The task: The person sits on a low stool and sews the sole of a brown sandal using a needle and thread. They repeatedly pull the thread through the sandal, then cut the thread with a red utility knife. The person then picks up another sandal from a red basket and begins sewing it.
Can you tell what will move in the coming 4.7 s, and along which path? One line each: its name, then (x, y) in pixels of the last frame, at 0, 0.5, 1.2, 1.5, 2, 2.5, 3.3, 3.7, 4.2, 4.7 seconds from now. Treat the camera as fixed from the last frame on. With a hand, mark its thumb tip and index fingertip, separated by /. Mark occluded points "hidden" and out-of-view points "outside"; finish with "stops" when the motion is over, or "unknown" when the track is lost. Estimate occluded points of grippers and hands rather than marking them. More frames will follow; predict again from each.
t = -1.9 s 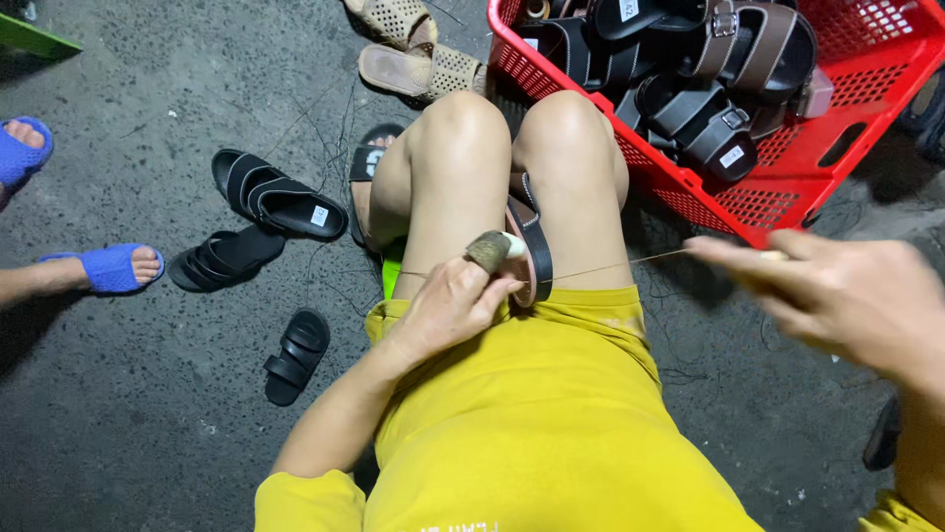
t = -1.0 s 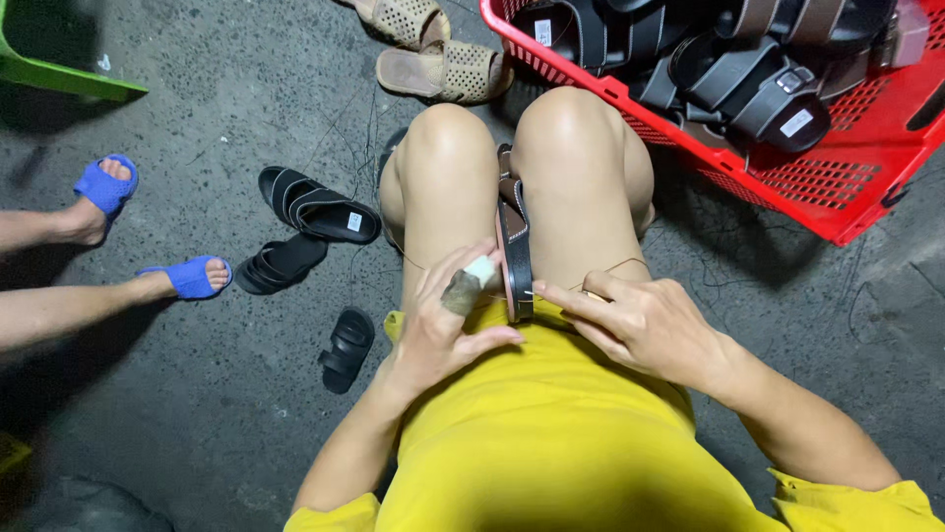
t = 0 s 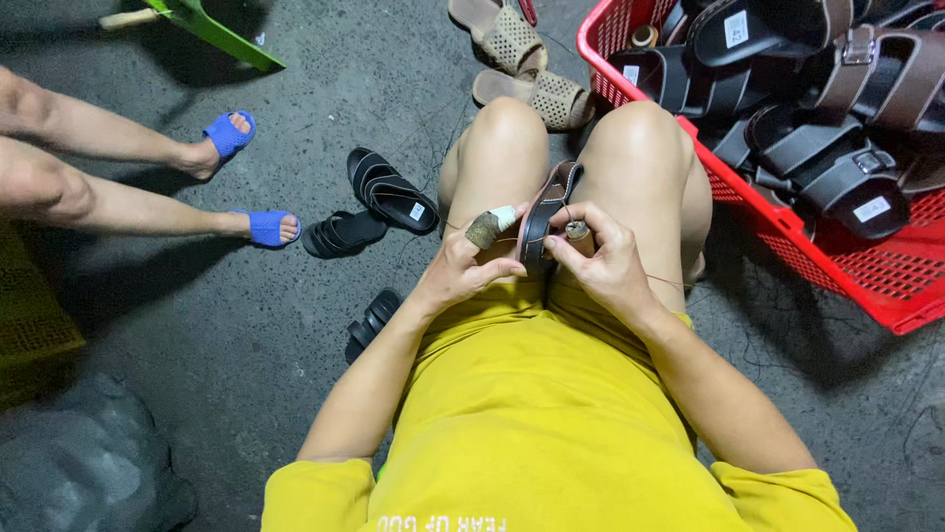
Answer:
brown sandal: (546, 214) (539, 227) (539, 218) (533, 222) (534, 229) (500, 228) (543, 250) (539, 237) stops
wooden-handled sewing awl: (577, 233) (574, 230) (594, 271) (591, 268) (590, 278) (559, 321) (658, 336) (575, 338) (577, 320) (578, 329)
brown sewing thread: (661, 281) (661, 293) (576, 251) (448, 228) (452, 229) (567, 271) (613, 289) (603, 282) (610, 283) (551, 308)
left hand: (529, 270)/(526, 207) (509, 245)/(519, 212) (537, 288)/(532, 231) (534, 293)/(533, 236) (547, 288)/(532, 271) (464, 330)/(471, 330) (523, 296)/(509, 294) (472, 263)/(447, 272) (483, 260)/(454, 273) (471, 273)/(436, 285)
right hand: (549, 246)/(553, 227) (539, 244)/(545, 224) (583, 287)/(553, 264) (589, 285)/(558, 274) (572, 296)/(560, 282) (552, 329)/(536, 314) (671, 366)/(636, 321) (575, 351)/(559, 329) (577, 330)/(565, 313) (582, 335)/(565, 321)

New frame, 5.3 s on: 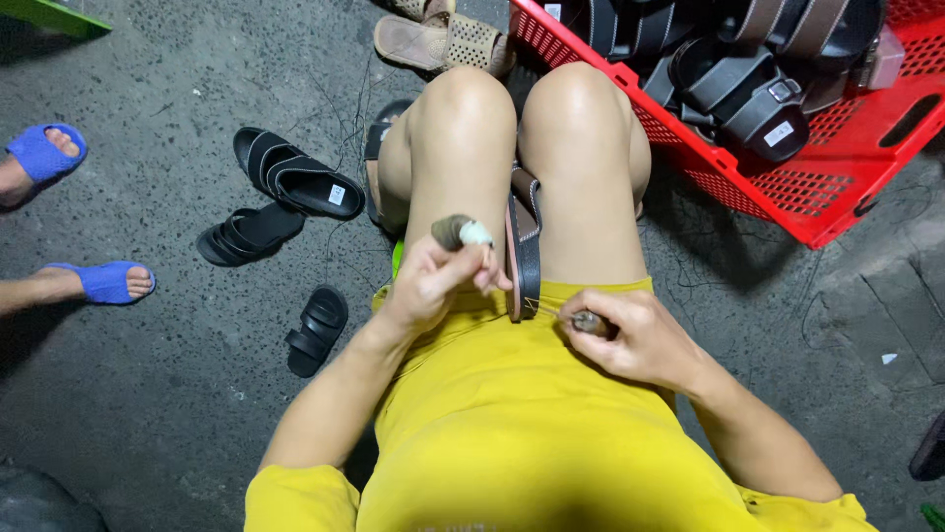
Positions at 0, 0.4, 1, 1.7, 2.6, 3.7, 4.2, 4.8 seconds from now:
brown sandal: (523, 239) (523, 239) (522, 226) (514, 221) (534, 236) (529, 225) stops
wooden-handled sewing awl: (588, 321) (562, 284) (583, 286) (558, 326) (644, 331) (572, 324) (839, 256) (597, 345)
brown sewing thread: (543, 307) (457, 238) (416, 222) (492, 310) (585, 314) (591, 284) (600, 274) (492, 280)
left hand: (477, 245)/(478, 263) (419, 105)/(419, 130) (530, 315)/(514, 237) (478, 376)/(482, 369) (502, 294)/(483, 291) (463, 289)/(451, 265) (448, 324)/(422, 324) (460, 194)/(465, 228)
right hand: (567, 334)/(559, 326) (544, 300)/(536, 264) (573, 306)/(533, 286) (549, 337)/(530, 326) (670, 360)/(638, 328) (577, 336)/(561, 320) (842, 231)/(812, 234) (576, 353)/(576, 353)

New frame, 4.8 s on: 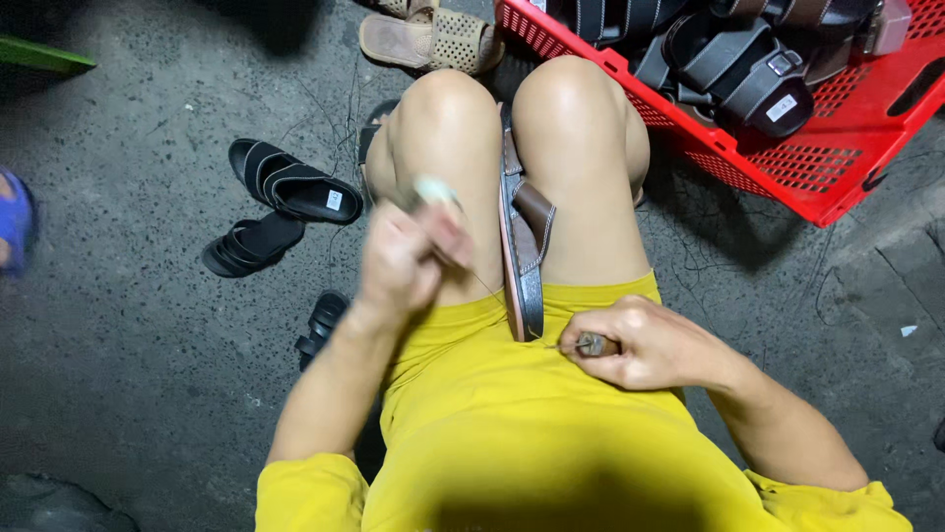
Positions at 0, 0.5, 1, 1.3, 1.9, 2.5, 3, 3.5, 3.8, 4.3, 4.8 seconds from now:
wooden-handled sewing awl: (594, 344) (588, 301) (581, 299) (556, 299) (558, 313) (570, 344) (558, 322) (570, 335) (750, 284) (594, 342) (584, 316)
brown sewing thread: (484, 284) (559, 270) (559, 270) (559, 270) (555, 284) (566, 289) (564, 285) (541, 326) (529, 326) (477, 293) (429, 283)
left hand: (445, 201)/(452, 234) (437, 239)/(409, 212) (526, 332)/(507, 249) (530, 325)/(504, 255) (494, 320)/(493, 309) (453, 282)/(438, 302) (496, 300)/(483, 299) (474, 305)/(460, 288) (455, 350)/(451, 345) (426, 218)/(436, 244) (400, 225)/(369, 204)
right hand: (573, 353)/(573, 353) (576, 318)/(535, 296) (572, 315)/(536, 305) (545, 320)/(525, 301) (549, 327)/(527, 316) (596, 358)/(565, 337) (574, 335)/(560, 323) (579, 344)/(556, 335) (742, 279)/(728, 262) (569, 360)/(557, 353) (570, 333)/(531, 308)

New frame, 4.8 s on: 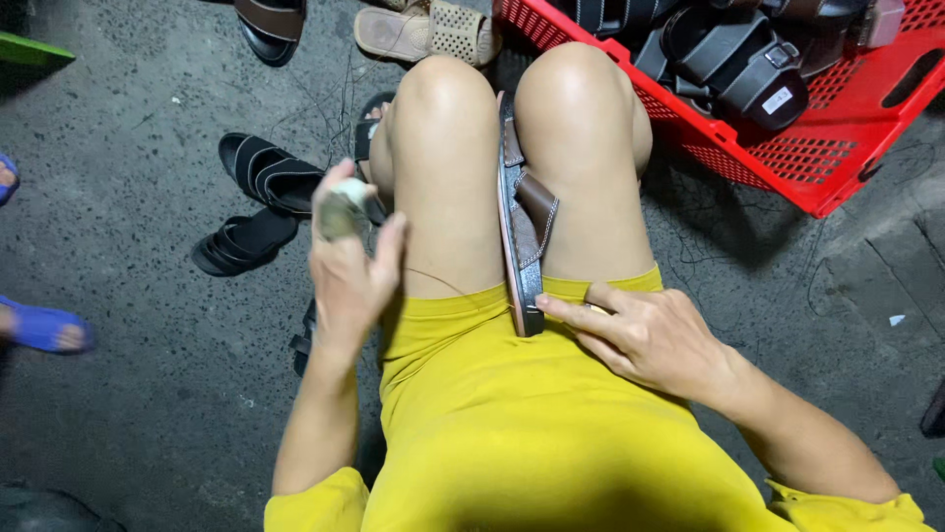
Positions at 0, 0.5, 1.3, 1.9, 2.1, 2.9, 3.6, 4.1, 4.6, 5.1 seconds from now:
brown sandal: (526, 222) (524, 219) (529, 218) (530, 241) (528, 242) (532, 238) (528, 216) (528, 221) (532, 214) (524, 218)
wooden-handled sewing awl: (594, 309) (585, 307) (568, 311) (616, 324) (623, 326) (614, 327) (590, 286) (587, 302) (644, 310) (586, 338)
brown sewing thread: (436, 278) (436, 278) hidden hidden hidden hidden hidden hidden (578, 300) (490, 299)
left hand: (406, 219)/(374, 197) (532, 339)/(508, 243) (500, 356)/(516, 335) (499, 312)/(492, 287) (499, 298)/(488, 276) (550, 339)/(535, 274) (549, 325)/(543, 266) (549, 325)/(545, 269) (546, 329)/(536, 262) (455, 283)/(452, 283)
right hand: (579, 326)/(540, 302) (578, 329)/(531, 301) (561, 325)/(544, 300) (575, 339)/(550, 313) (583, 340)/(553, 311) (592, 332)/(551, 305) (592, 310)/(547, 299) (611, 312)/(554, 296) (673, 331)/(629, 292) (594, 349)/(586, 335)

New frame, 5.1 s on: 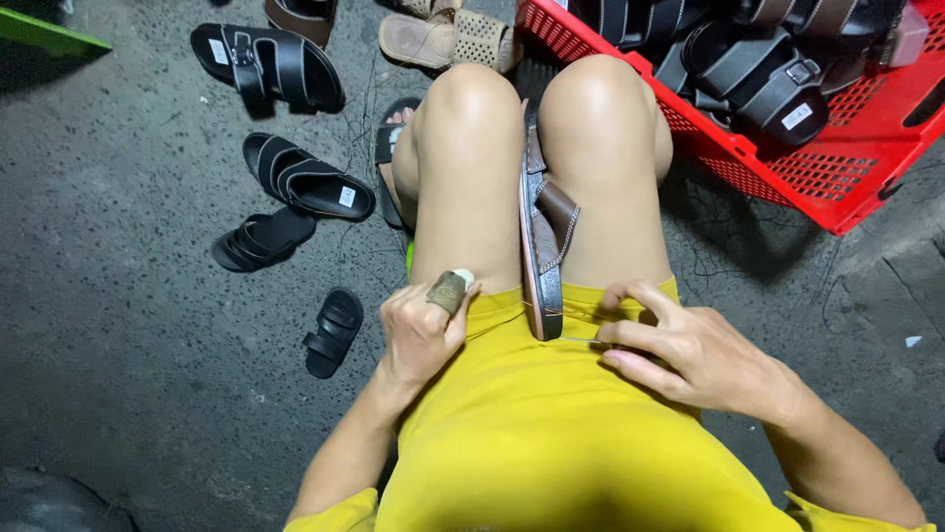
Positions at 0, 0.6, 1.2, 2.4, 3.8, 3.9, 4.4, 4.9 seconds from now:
brown sandal: (546, 229) (546, 229) (546, 229) (546, 229) (528, 192) (523, 196) (559, 217) (560, 216)
wooden-handled sewing awl: (605, 344) (598, 325) (606, 331) (594, 309) (804, 1) stops
brown sewing thread: (509, 303) (556, 311) (563, 314) (472, 249) hidden hidden hidden (475, 245)
red thread cutter: hidden hidden hidden hidden hidden hidden (880, 228) (621, 311)
left hand: (475, 286)/(471, 286) (479, 282)/(454, 306) (478, 293)/(448, 315) (373, 85)/(380, 121) (574, 314)/(548, 262) (566, 310)/(545, 261) (594, 307)/(574, 283) (568, 283)/(570, 285)
right hand: (611, 356)/(603, 343) (601, 339)/(595, 329) (606, 337)/(591, 329) (573, 331)/(567, 325) (823, 107)/(830, 83) (897, 158)/(898, 144) (853, 212)/(872, 214) (604, 321)/(602, 291)

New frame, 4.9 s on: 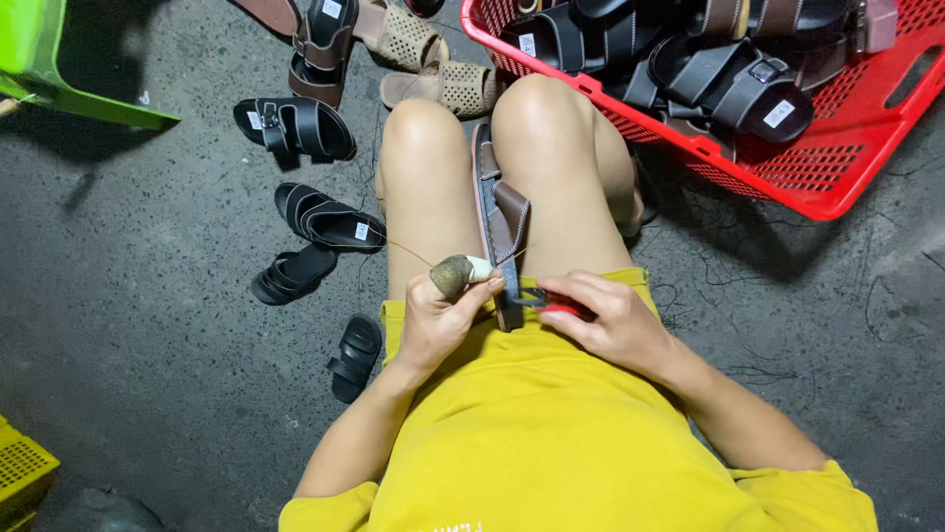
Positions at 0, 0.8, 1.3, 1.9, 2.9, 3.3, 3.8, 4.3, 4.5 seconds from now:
brown sandal: (501, 225) (499, 228) (499, 228) (500, 215) (495, 225) (488, 242) (444, 232) (410, 243) (421, 250)
brown sewing thread: (411, 251) (396, 247) hidden hidden (414, 304) (368, 308) hidden hidden hidden
red thread cutter: (558, 306) (584, 283) (591, 263) (566, 269) (555, 256) (550, 251) (482, 246) (449, 246) (447, 277)
left hand: (500, 281)/(500, 282) (470, 267)/(454, 236) (490, 300)/(471, 309) (521, 324)/(467, 321) (487, 329)/(486, 342) (443, 319)/(450, 321) (463, 321)/(411, 248) (396, 317)/(373, 282) (396, 320)/(380, 289)
right hand: (544, 316)/(538, 288) (560, 287)/(550, 268) (571, 265)/(565, 245) (550, 274)/(535, 256) (519, 313)/(525, 313) (515, 277)/(525, 253) (457, 246)/(453, 264) (428, 257)/(411, 236) (431, 286)/(413, 256)

